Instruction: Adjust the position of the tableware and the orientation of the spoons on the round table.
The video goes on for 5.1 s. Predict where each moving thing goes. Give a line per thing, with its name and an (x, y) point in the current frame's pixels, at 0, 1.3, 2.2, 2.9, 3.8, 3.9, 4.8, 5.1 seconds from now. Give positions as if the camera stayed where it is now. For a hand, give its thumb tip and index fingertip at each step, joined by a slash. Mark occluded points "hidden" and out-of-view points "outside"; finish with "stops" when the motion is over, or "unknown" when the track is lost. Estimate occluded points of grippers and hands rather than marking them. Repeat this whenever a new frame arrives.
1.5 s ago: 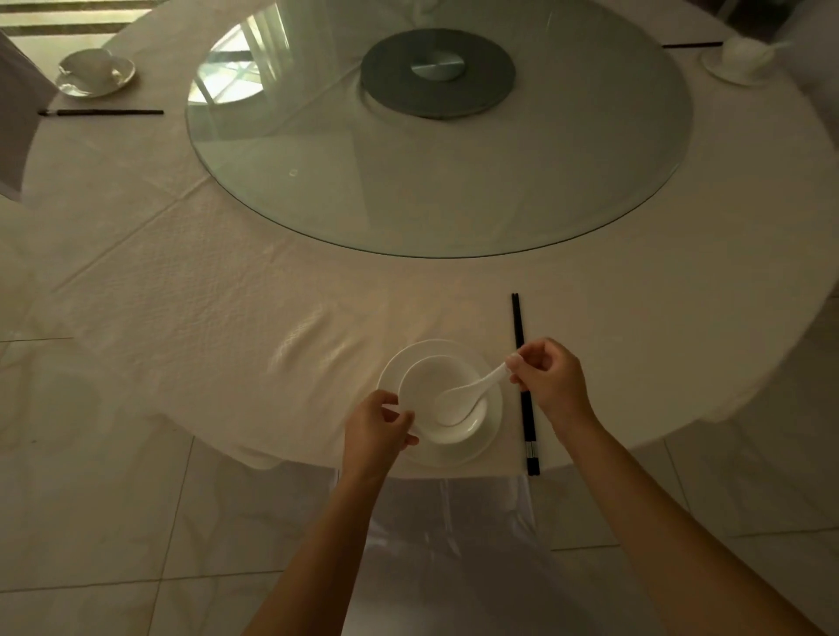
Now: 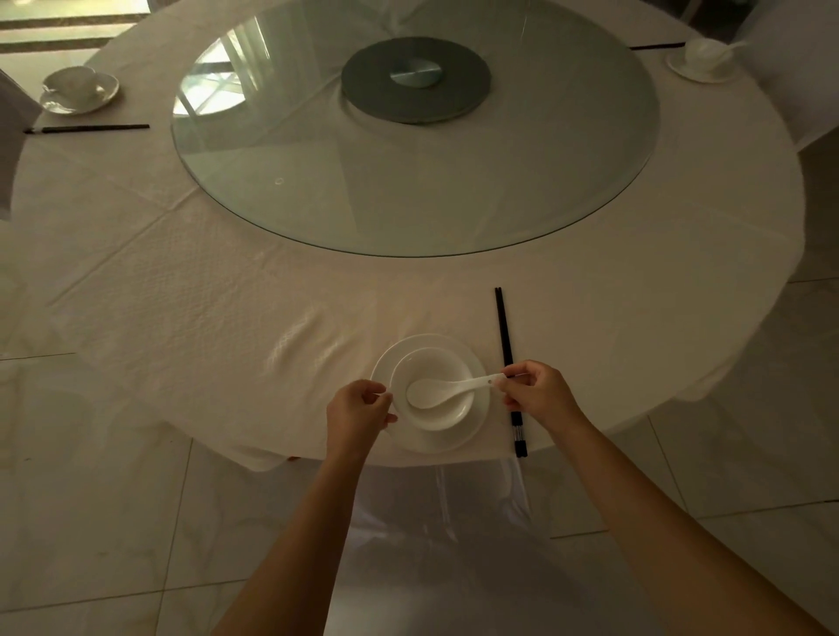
white ceramic soup spoon: (448, 389) (441, 374) stops
left hand: (384, 394)/(383, 391) outside outside outside outside outside outside outside
right hand: (497, 378)/(501, 375) outside outside outside outside outside outside outside

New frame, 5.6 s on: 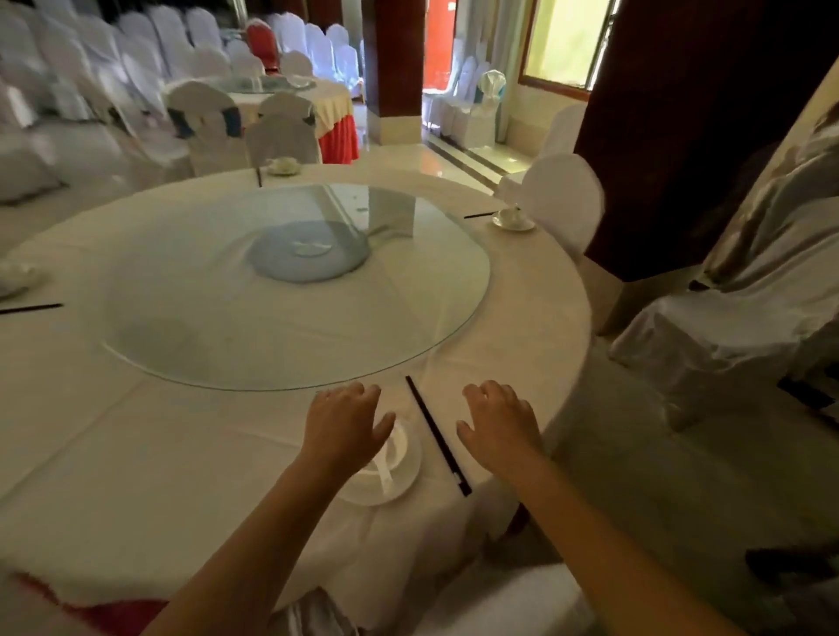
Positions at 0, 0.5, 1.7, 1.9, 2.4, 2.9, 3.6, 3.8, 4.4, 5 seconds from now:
left hand: (394, 410)/(375, 398) (323, 462)/(301, 451) (326, 487)/(316, 489) (343, 462)/(337, 467) (343, 484)/(343, 477) (340, 486)/(339, 479) (341, 483)/(340, 480) (336, 482)/(330, 482) (465, 365)/(449, 345) (671, 329)/(646, 307)
right hand: (458, 411)/(465, 389) (445, 425)/(453, 415) (435, 457)/(446, 454) (388, 487)/(390, 500) (422, 472)/(421, 469) (420, 442)/(417, 440) (423, 443)/(423, 439) (435, 438)/(438, 432) (518, 358)/(525, 340) (726, 345)/(729, 322)

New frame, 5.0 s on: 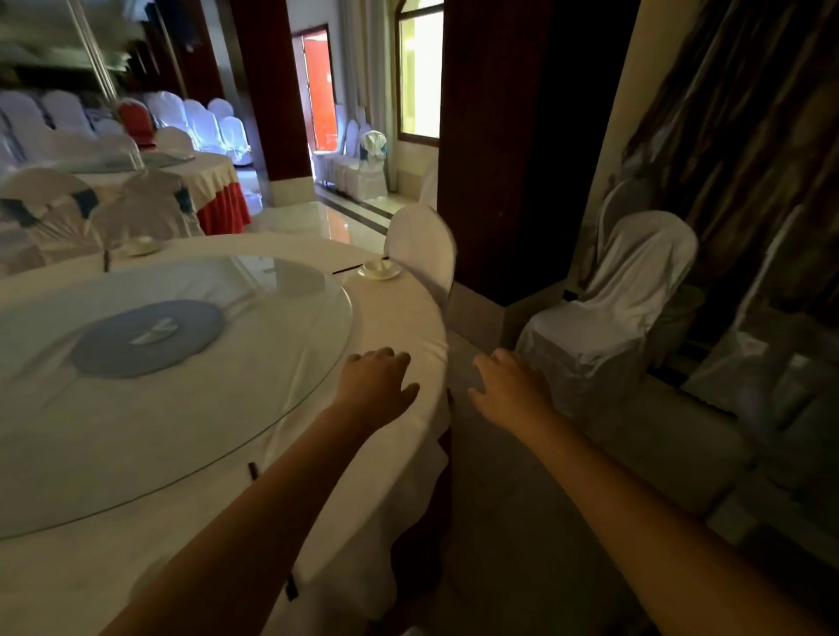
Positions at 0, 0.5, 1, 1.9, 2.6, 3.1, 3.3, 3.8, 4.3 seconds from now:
left hand: (425, 374)/(410, 354) (516, 336)/(500, 320) (519, 264)/(510, 253) (505, 213)/(494, 207) (452, 183)/(443, 181) (411, 182)/(400, 181) (398, 187)/(388, 187) (368, 209)/(362, 210) (374, 247)/(367, 251)
right hand: (474, 379)/(480, 356) (554, 341)/(555, 325) (541, 264)/(541, 250) (515, 215)/(511, 210) (460, 184)/(456, 179) (413, 180)/(407, 177) (400, 185)/(392, 182) (367, 202)/(358, 200) (356, 238)/(346, 239)

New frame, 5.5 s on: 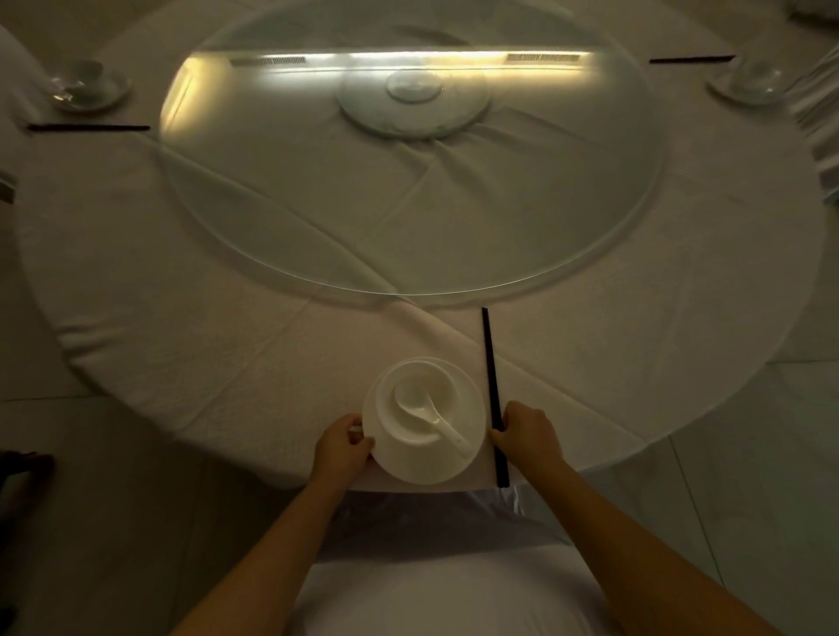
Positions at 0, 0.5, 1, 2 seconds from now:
small white bowl: (416, 403) (416, 403) (423, 421) (427, 419)
left hand: (370, 436)/(370, 422) (373, 404)/(364, 396) (381, 428)/(380, 406) (387, 422)/(386, 407)
right hand: (490, 423)/(503, 428) (472, 420)/(483, 432) (492, 419)/(491, 419) (488, 416)/(494, 417)

